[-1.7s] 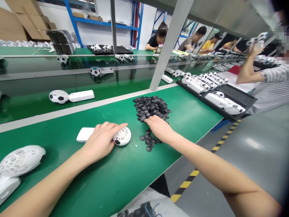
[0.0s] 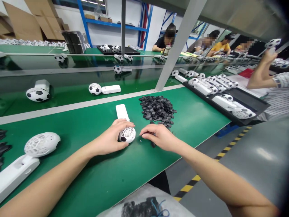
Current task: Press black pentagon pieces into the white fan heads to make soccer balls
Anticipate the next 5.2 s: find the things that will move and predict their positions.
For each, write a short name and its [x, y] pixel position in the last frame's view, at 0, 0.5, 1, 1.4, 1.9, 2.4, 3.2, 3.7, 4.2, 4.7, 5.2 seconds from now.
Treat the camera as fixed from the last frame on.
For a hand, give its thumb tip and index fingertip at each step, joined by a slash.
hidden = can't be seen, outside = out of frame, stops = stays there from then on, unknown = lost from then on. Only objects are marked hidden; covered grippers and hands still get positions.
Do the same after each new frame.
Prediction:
white handheld fan with soccer-ball head: [126, 128] [125, 126] [127, 128] [122, 127] [122, 125] [123, 127] [124, 126] [123, 126] [122, 126] [80, 83] [80, 83]
white handheld fan with soccer-ball head: [27, 160] [27, 160] [27, 160] [27, 160] [27, 160] [27, 160] [27, 160] [27, 160] [27, 160] [27, 160] [99, 136]
left hand: [126, 142]/[136, 128] [132, 140]/[135, 130] [134, 145]/[137, 133] [125, 144]/[130, 127] [121, 140]/[127, 125] [119, 139]/[128, 126] [123, 138]/[127, 125] [126, 135]/[127, 126] [124, 135]/[127, 127] [76, 119]/[63, 96] [110, 139]/[105, 121]
right hand: [144, 135]/[141, 137] [135, 136]/[134, 138] [149, 132]/[149, 130] [152, 126]/[151, 126] [139, 129]/[136, 131] [134, 131]/[129, 131] [130, 132]/[128, 133] [127, 132]/[129, 133] [125, 132]/[128, 131] [150, 135]/[148, 133] [145, 132]/[143, 130]

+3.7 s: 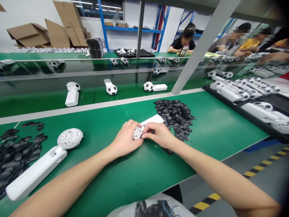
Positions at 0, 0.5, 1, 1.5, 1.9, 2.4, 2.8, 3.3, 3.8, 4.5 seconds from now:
white handheld fan with soccer-ball head: [140, 130] [140, 130] [105, 87] stops
white handheld fan with soccer-ball head: [53, 156] [53, 156] [53, 156] [117, 137] [136, 137] [137, 137] [139, 136] [137, 136] stops
left hand: [141, 139]/[142, 130] [140, 138]/[142, 130] [98, 119]/[88, 98] [126, 141]/[121, 123] [145, 147]/[142, 122] [145, 150]/[144, 125] [145, 144]/[145, 127] [130, 136]/[146, 128] [130, 139]/[143, 127] [148, 146]/[143, 128]
right hand: [142, 136]/[144, 136] [141, 136]/[144, 135] [166, 142]/[164, 139] [160, 137]/[158, 135] [157, 137]/[155, 138] [143, 145]/[144, 146] [143, 143]/[142, 127] [161, 127]/[158, 127] [156, 135]/[153, 137] [147, 141]/[147, 141]

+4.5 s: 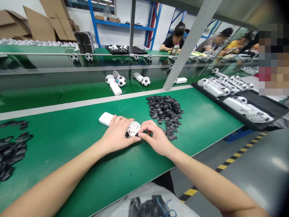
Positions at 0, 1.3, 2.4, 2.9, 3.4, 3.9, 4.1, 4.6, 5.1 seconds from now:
white handheld fan with soccer-ball head: [130, 128] [133, 127] [134, 128] [134, 127] [134, 126] [136, 123] stops
left hand: [140, 139]/[136, 122] [135, 142]/[140, 126] [135, 144]/[141, 128] [139, 145]/[141, 128] [136, 140]/[139, 126] [130, 134]/[134, 120] [132, 134]/[134, 121] [130, 135]/[135, 122] [129, 135]/[135, 122]
right hand: [140, 134]/[140, 134] [154, 130]/[154, 130] [147, 136]/[142, 137] [140, 140]/[140, 140] [152, 127]/[154, 127] [159, 134]/[156, 135] [160, 133]/[156, 134] [143, 127]/[140, 128] [143, 130]/[139, 128]

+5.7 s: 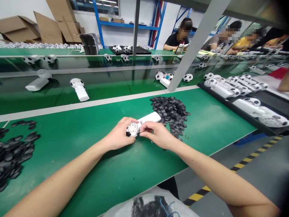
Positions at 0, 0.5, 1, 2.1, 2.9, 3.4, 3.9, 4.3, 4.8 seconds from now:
white handheld fan with soccer-ball head: [138, 126] [136, 125] [135, 125] [128, 125] [131, 73] stops
white handheld fan with soccer-ball head: [39, 81] [39, 81] [39, 81] [39, 81] [39, 81] [83, 72] [85, 84] [108, 128] [134, 130]
left hand: [134, 138]/[139, 124] [138, 135]/[139, 124] [137, 135]/[137, 125] [131, 136]/[133, 125] [131, 81]/[124, 76] [91, 78]/[80, 75] [82, 89]/[78, 87] [104, 139]/[102, 121] [144, 133]/[134, 117]
right hand: [141, 133]/[142, 135] [140, 133]/[140, 134] [138, 132]/[139, 133] [133, 136]/[136, 129] [168, 122]/[168, 120] [175, 126]/[175, 122] [173, 124]/[171, 122] [175, 124]/[172, 121] [165, 129]/[162, 129]

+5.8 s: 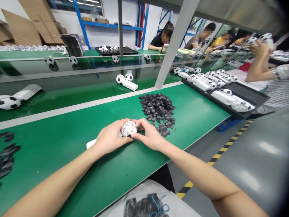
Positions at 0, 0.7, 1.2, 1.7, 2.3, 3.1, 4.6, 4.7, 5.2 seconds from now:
white handheld fan with soccer-ball head: [126, 130] [124, 131] [124, 131] [126, 129] [125, 127] [125, 127] [125, 123] [124, 123] [124, 125]
left hand: [133, 138]/[131, 121] [124, 138]/[132, 121] [137, 136]/[133, 127] [132, 140]/[129, 124] [129, 142]/[134, 125] [135, 140]/[135, 129] [126, 138]/[128, 125] [123, 138]/[127, 125] [124, 138]/[126, 124]
right hand: [135, 133]/[138, 128] [141, 133]/[139, 135] [133, 135]/[133, 127] [158, 129]/[156, 128] [143, 135]/[141, 136] [134, 135]/[134, 137] [159, 129]/[156, 130] [158, 127]/[153, 127] [130, 132]/[128, 135]

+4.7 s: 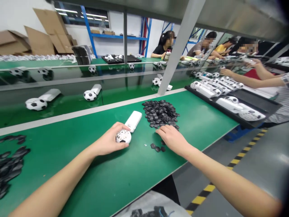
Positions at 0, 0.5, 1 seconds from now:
right hand: [161, 134]/[156, 134] [134, 138]/[131, 141] [127, 138]/[129, 135]

